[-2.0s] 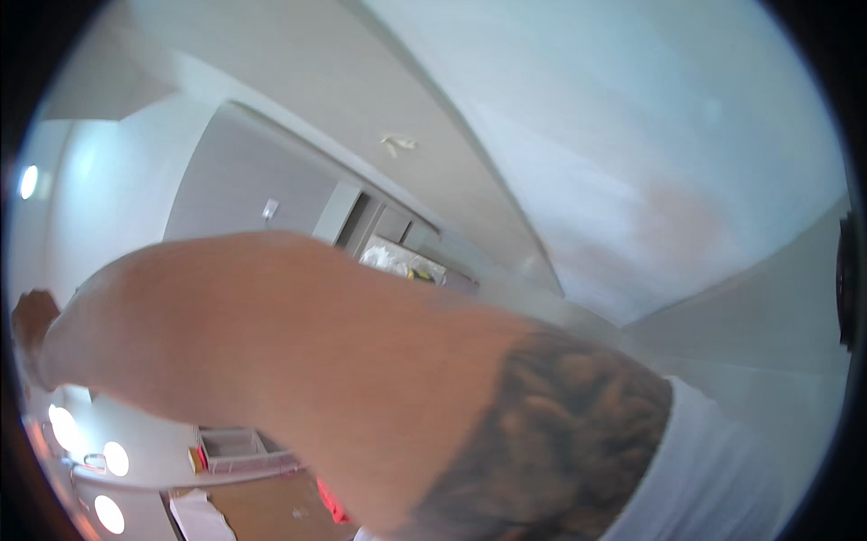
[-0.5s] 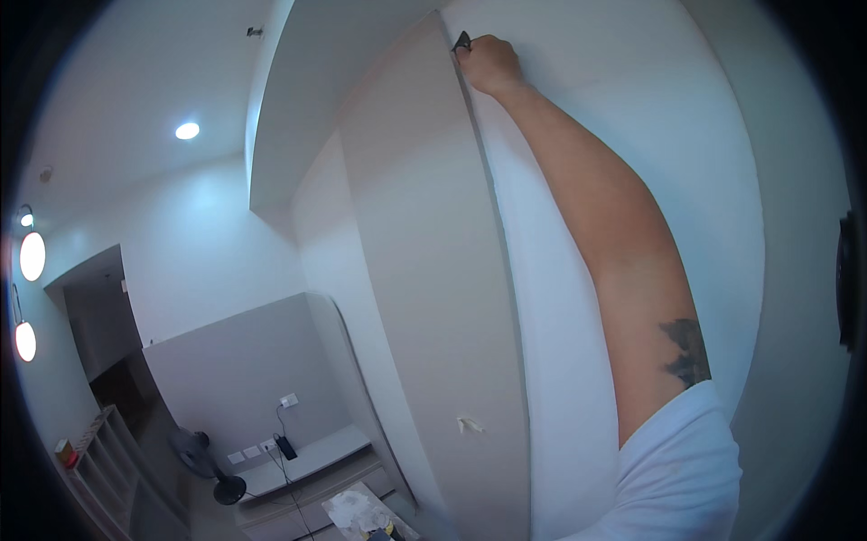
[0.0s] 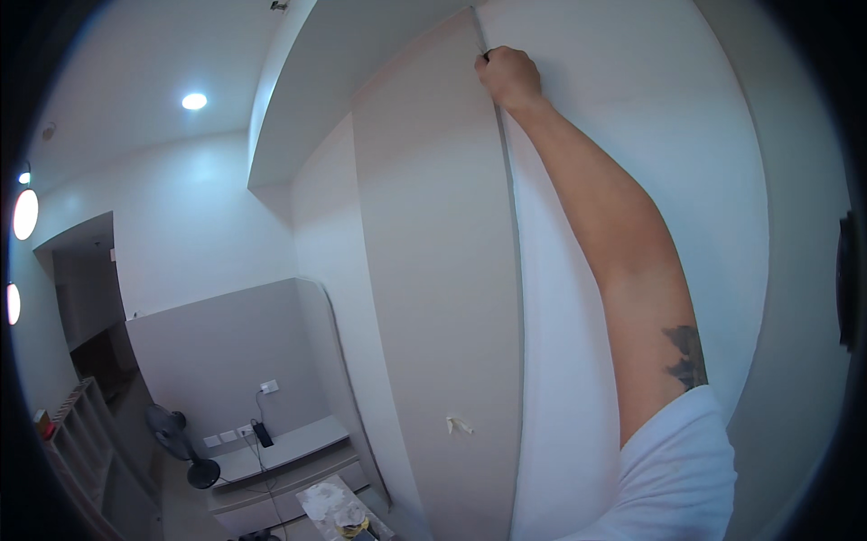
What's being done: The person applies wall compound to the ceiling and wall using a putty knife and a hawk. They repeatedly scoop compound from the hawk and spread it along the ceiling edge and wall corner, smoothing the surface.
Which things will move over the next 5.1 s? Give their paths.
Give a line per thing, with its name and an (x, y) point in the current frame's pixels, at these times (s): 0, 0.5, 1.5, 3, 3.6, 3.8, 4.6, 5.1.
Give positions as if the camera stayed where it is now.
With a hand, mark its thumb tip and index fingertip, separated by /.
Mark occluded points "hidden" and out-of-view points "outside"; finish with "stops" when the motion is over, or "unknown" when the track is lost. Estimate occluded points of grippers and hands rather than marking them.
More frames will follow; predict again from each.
small black-handled putty knife: (486, 57) (488, 56) (490, 63) (457, 76) (490, 15) (474, 11) (481, 46) (491, 90)
right hand: (475, 57)/(488, 68) (480, 60)/(492, 72) (483, 63)/(492, 71) (455, 88)/(463, 83) (490, 20)/(491, 16) (476, 13)/(472, 8) (481, 60)/(482, 50) (490, 106)/(490, 96)

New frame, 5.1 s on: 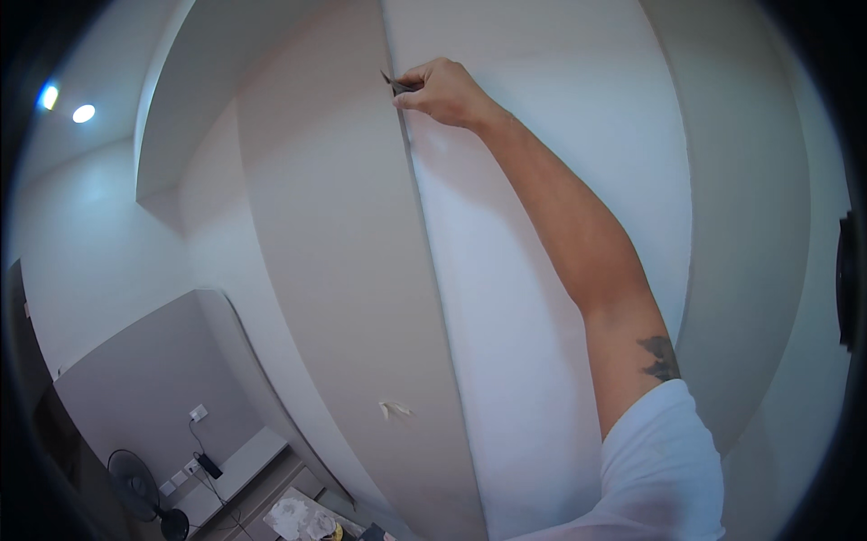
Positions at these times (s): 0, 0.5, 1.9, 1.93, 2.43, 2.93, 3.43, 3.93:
small black-handled putty knife: (398, 85) (331, 267) (389, 42) (389, 43) (400, 78) (370, 273) (387, 222) (385, 114)
dark rectangular metal scraper plate (hawk): (375, 534) (345, 445) (315, 458) (316, 458) (334, 452) (338, 418) (296, 442) (293, 458)
left hand: (361, 531)/(372, 525) (319, 432)/(338, 421) (273, 447)/(291, 434) (274, 446)/(292, 434) (293, 433)/(317, 421) (307, 399)/(326, 388) (244, 424)/(267, 407) (236, 440)/(259, 418)
right hand: (398, 102)/(397, 90) (367, 275)/(340, 261) (390, 45)/(388, 45) (391, 47)/(388, 46) (403, 82)/(399, 82) (391, 299)/(368, 274) (393, 236)/(383, 249) (384, 122)/(371, 138)

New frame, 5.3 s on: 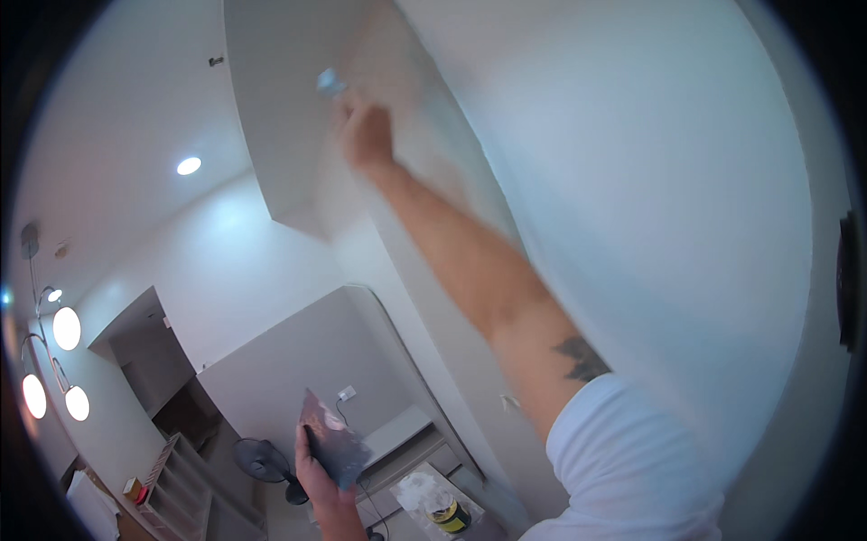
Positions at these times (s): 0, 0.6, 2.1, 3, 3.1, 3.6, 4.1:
small black-handled putty knife: (333, 87) (406, 245) (483, 521) (519, 463) (525, 460) (598, 509) outside
dark rectangular metal scraper plate (hawk): (333, 440) (351, 438) (351, 478) (497, 487) (500, 511) (480, 528) outside
left hand: (298, 430)/(313, 417) (311, 423)/(328, 411) (322, 465)/(335, 454) (478, 476)/(479, 463) (494, 499)/(494, 489) (466, 509)/(474, 509) (496, 540)/outside
right hand: (339, 104)/(343, 114) (413, 263)/(411, 287) (480, 520)/(478, 527) (519, 466)/(519, 482) (530, 463)/(527, 476) (599, 511)/(595, 506) outside/(525, 540)

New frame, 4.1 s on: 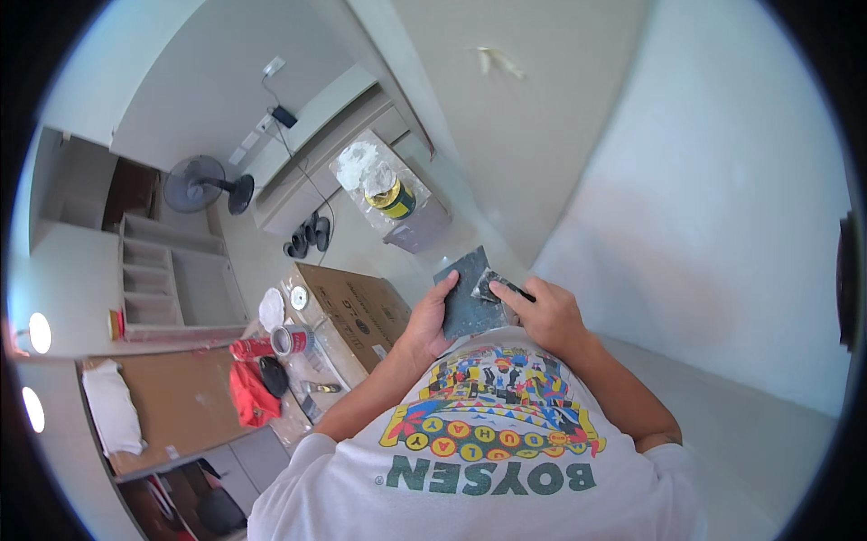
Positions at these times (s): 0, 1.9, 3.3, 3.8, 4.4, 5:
small black-handled putty knife: (497, 287) hidden (321, 54) (327, 58) outside outside
dark rectangular metal scraper plate (hawk): (470, 296) (227, 70) (303, 34) (302, 18) outside outside
left hand: (456, 270)/(476, 272) (212, 61)/(222, 59) (297, 26)/(311, 30) (302, 3)/(316, 11) outside outside

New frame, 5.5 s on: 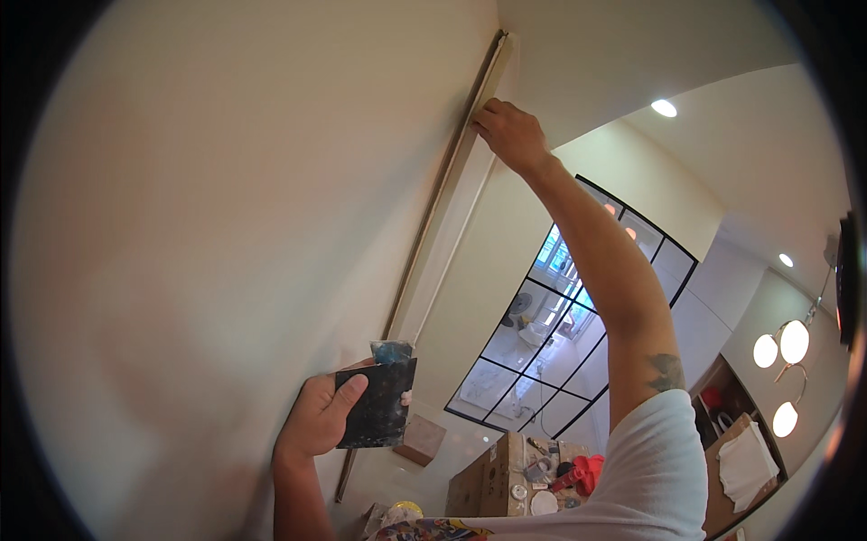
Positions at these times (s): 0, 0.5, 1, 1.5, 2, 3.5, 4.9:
small black-handled putty knife: (390, 352) (390, 356) (392, 357) (393, 354) (386, 355) (274, 312) (342, 343)
dark rectangular metal scraper plate (hawk): (373, 403) (376, 407) (376, 404) (374, 404) (371, 406) (263, 382) (331, 399)
strip of masking tape: (494, 74) (500, 65) (556, 25) hidden hidden hidden hidden
left hand: (364, 374)/(389, 373) (367, 377)/(385, 364) (364, 380)/(379, 390) (367, 378)/(391, 377) (361, 379)/(375, 385) (267, 330)/(258, 329) (336, 363)/(332, 350)
right hand: (477, 127)/(477, 119) (489, 115)/(489, 111) (584, 23)/(567, 23) (508, 376)/(513, 383) (464, 500)/(469, 509) (486, 506)/(480, 514) (444, 496)/(441, 508)

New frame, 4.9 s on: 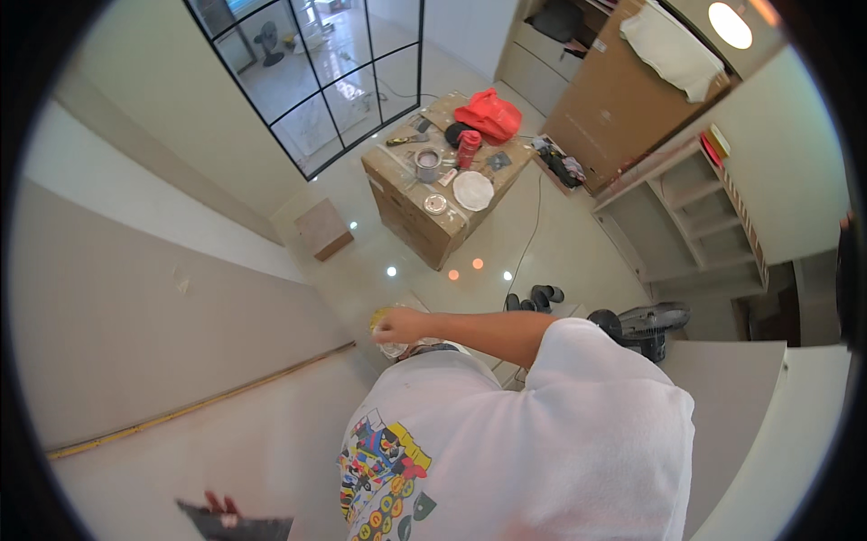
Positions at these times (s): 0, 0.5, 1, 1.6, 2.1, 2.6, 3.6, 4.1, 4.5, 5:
small black-handled putty knife: (187, 507) (243, 426) (267, 444) hidden hidden hidden hidden hidden (118, 309) (352, 278)
dark rectangular metal scraper plate (hawk): (241, 529) (287, 461) (300, 457) (280, 523) (283, 526) (287, 537) (293, 540) (288, 536) (288, 523) (264, 509)
left hand: (213, 540)/(193, 502) (231, 466)/(249, 420) (249, 462)/(261, 435) outside/(252, 525) outside/(250, 521) outside/(250, 525) outside/(252, 526) outside/(251, 523) outside/(240, 512) (235, 530)/(231, 506)
right hand: (373, 347)/(386, 344) (263, 429)/(257, 440) (259, 439)/(285, 430) unknown

